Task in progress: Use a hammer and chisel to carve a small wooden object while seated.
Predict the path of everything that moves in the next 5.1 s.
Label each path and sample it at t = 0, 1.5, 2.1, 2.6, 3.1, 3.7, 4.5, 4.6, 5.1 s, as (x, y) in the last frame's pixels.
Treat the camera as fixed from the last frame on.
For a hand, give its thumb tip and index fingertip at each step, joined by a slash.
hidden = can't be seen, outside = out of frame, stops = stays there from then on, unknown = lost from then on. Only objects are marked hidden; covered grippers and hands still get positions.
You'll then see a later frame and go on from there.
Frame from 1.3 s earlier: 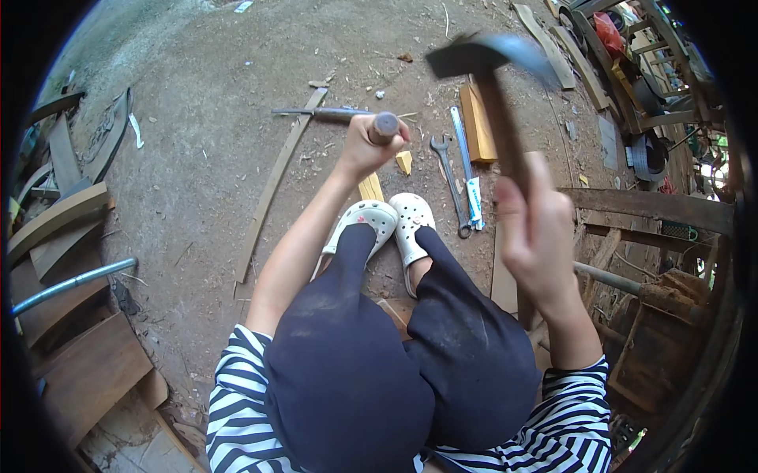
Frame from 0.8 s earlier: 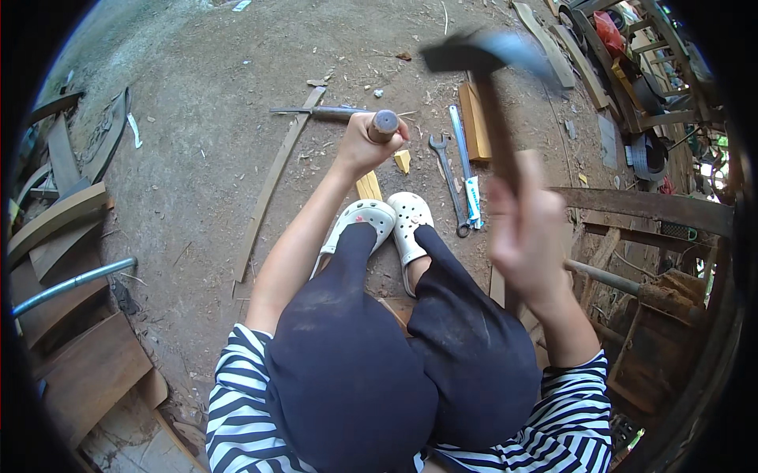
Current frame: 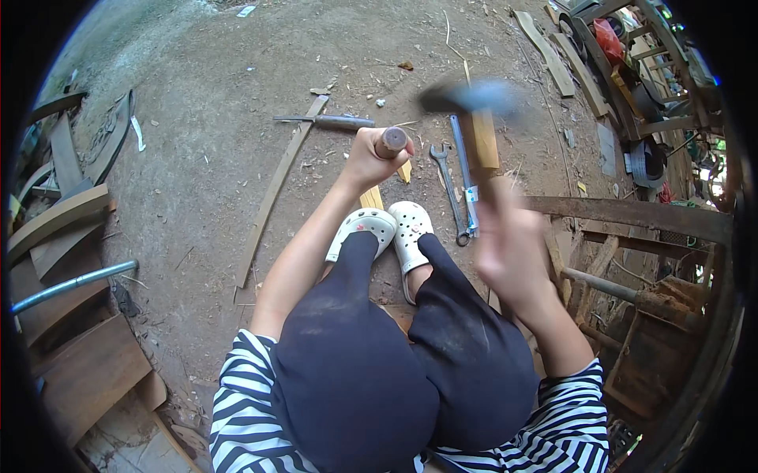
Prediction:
claw hammer with wooden handle: (483, 171) (514, 128) (455, 163) (493, 140) (516, 141) (456, 165) (442, 222) (441, 221) (430, 223)
chisel with round wooden handle: (386, 147) (381, 141) (393, 145) (387, 145) (388, 144) (384, 149) (304, 177) (297, 178) (342, 134)
left hand: (406, 153)/(409, 154) (399, 151)/(405, 151) (410, 156)/(414, 156) (406, 156)/(411, 155) (407, 155)/(411, 154) (404, 159)/(408, 159) (287, 162)/(285, 157) (277, 162)/(275, 156) (370, 125)/(372, 119)
right hand: (472, 206)/(484, 199) (494, 175)/(508, 170) (458, 186)/(471, 180) (484, 182)/(496, 175) (488, 180)/(499, 170) (455, 197)/(462, 193) (440, 235)/(444, 236) (438, 235)/(443, 237) (430, 236)/(436, 241)

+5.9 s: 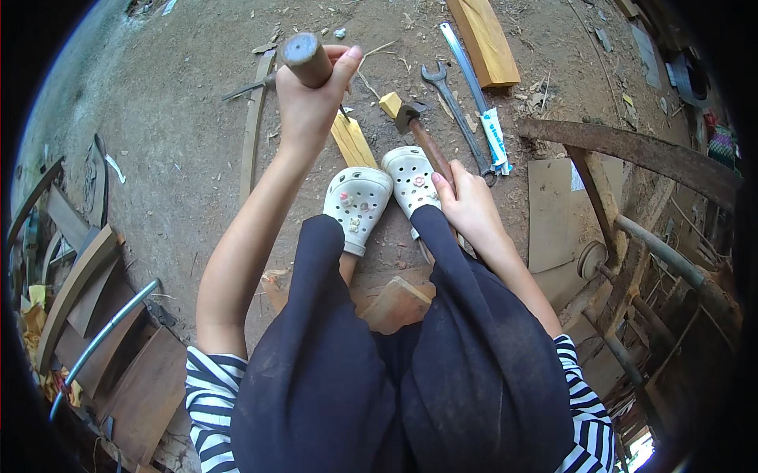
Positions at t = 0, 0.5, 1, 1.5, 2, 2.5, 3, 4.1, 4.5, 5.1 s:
claw hammer with wooden handle: (435, 156) (434, 155) (465, 102) (434, 65) (476, 43) (428, 111) (483, 53) (457, 164) (449, 153) (449, 153)
chisel with round wooden handle: (316, 73) (321, 69) (314, 77) (337, 86) (339, 88) (352, 87) (333, 86) (262, 158) (242, 174) (230, 192)
small yellow wooden workpiece: (353, 143) (353, 143) (353, 143) (353, 143) (353, 143) (353, 143) (353, 143) (353, 143) (353, 143) (337, 122)
left hand: (360, 56)/(354, 57) (364, 55)/(359, 57) (352, 64)/(350, 79) (364, 69)/(358, 83) (367, 76)/(360, 90) (377, 77)/(367, 83) (364, 75)/(359, 86) (224, 151)/(232, 151) (198, 173)/(212, 174) (173, 196)/(189, 197)
right hand: (436, 175)/(449, 180) (439, 176)/(451, 183) (469, 140)/(478, 141) (452, 136)/(475, 117) (463, 137)/(496, 118) (447, 162)/(478, 143) (465, 161)/(503, 141) (458, 187)/(467, 191) (397, 151)/(402, 130) (337, 149)/(355, 108)

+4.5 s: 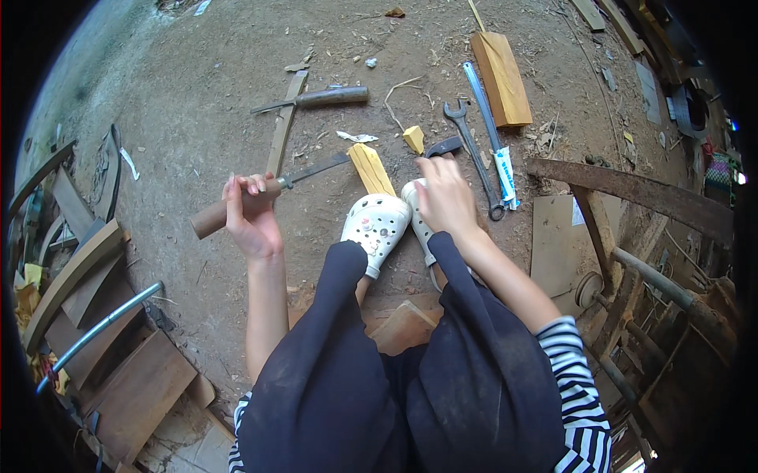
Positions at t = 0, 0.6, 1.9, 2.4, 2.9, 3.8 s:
chisel with round wooden handle: (272, 189) (266, 205) (286, 186) (297, 178) (315, 190) (316, 198)
small yellow wooden workpiece: (371, 171) (363, 149) (377, 175) stops
left hand: (228, 181)/(243, 185) (208, 201)/(224, 204) (258, 145)/(280, 166) (271, 121)/(286, 164) (367, 126)/(365, 163) (291, 149)/(305, 170)
right hand: (417, 182)/(423, 162) (361, 175)/(381, 138) (370, 188)/(384, 156) stops

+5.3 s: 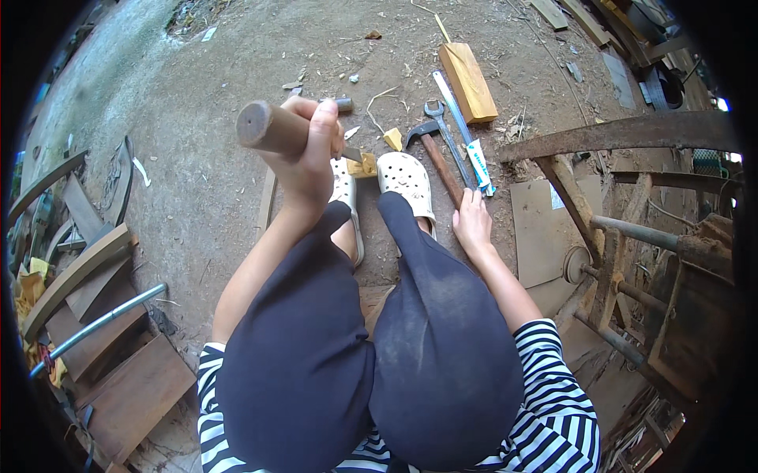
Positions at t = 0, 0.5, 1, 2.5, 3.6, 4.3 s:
claw hammer with wooden handle: (443, 169) (461, 168) hidden (551, 147) (529, 132) (521, 149)
chisel with round wooden handle: (302, 138) (321, 115) (349, 109) (366, 99) stops
left hand: (328, 102)/(324, 127) (363, 97)/(354, 118) (382, 101)/(372, 119) (402, 95)/(380, 116) stops
right hand: (457, 212)/(468, 193) (457, 199)/(465, 198) (652, 275)/(652, 251) (562, 258)/(585, 241) (561, 269)/(582, 240) (552, 263)/(574, 246)

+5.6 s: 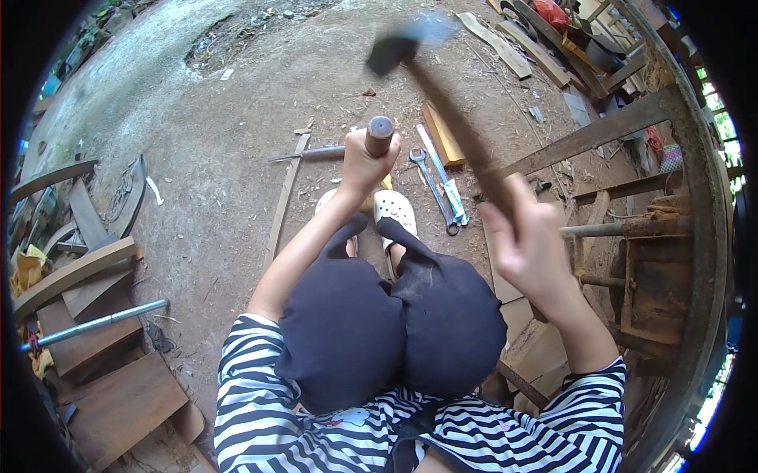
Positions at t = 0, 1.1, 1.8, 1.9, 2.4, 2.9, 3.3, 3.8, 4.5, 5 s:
claw hammer with wooden handle: (468, 142) (446, 163) (432, 196) (416, 190) (396, 165) (396, 165) (396, 165) (396, 165) (434, 195) (484, 212)
chisel with round wooden handle: (377, 142) (376, 143) (329, 190) (336, 199) (348, 207) (345, 212) (347, 223) (303, 183) (365, 156) (367, 159)
left hand: (399, 141)/(391, 149) (395, 142)/(386, 152) (344, 188)/(348, 165) (343, 205)/(354, 173) (358, 211)/(362, 182) (358, 213)/(357, 191) (364, 226)/(363, 204) (321, 167)/(317, 179) (399, 143)/(385, 157) (401, 149)/(387, 160)
right hand: (486, 212)/(496, 199) (471, 227)/(482, 212) (444, 237)/(452, 232) (433, 228)/(441, 216) (366, 185)/(375, 191) (377, 194)/(377, 201) (400, 206)/(399, 209) (430, 236)/(439, 224) (429, 248)/(438, 234) (465, 268)/(468, 267)

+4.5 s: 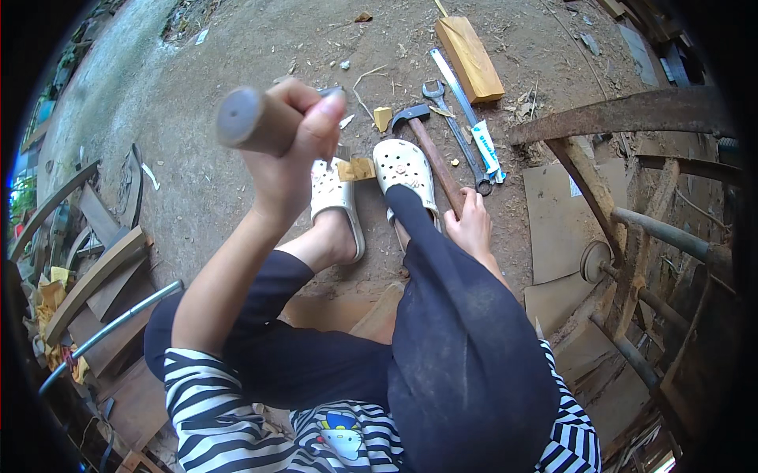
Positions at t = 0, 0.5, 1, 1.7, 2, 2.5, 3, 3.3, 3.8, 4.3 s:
claw hammer with wooden handle: (438, 163) (510, 231) (592, 348) hidden hidden hidden hidden hidden hidden hidden
chisel with round wooden handle: (284, 132) (300, 130) (296, 112) (321, 93) (316, 95) (316, 93) (331, 93) (355, 90) (340, 95) (333, 92)
left hand: (344, 94)/(326, 122) (356, 101)/(339, 123) (338, 90)/(334, 112) (357, 87)/(351, 102) (350, 82)/(345, 101) (350, 84)/(341, 107) (360, 84)/(348, 103) (383, 87)/(369, 105) (370, 84)/(358, 106) (366, 84)/(352, 107)
right hand: (453, 210)/(466, 192) (495, 247)/(500, 243) (532, 312)/(531, 297) (547, 447)/(572, 426) (520, 448)/(531, 422) (497, 352)/(502, 316) (559, 407)/(600, 371) (479, 345)/(518, 322) (509, 414)/(563, 378) (554, 468)/(612, 432)

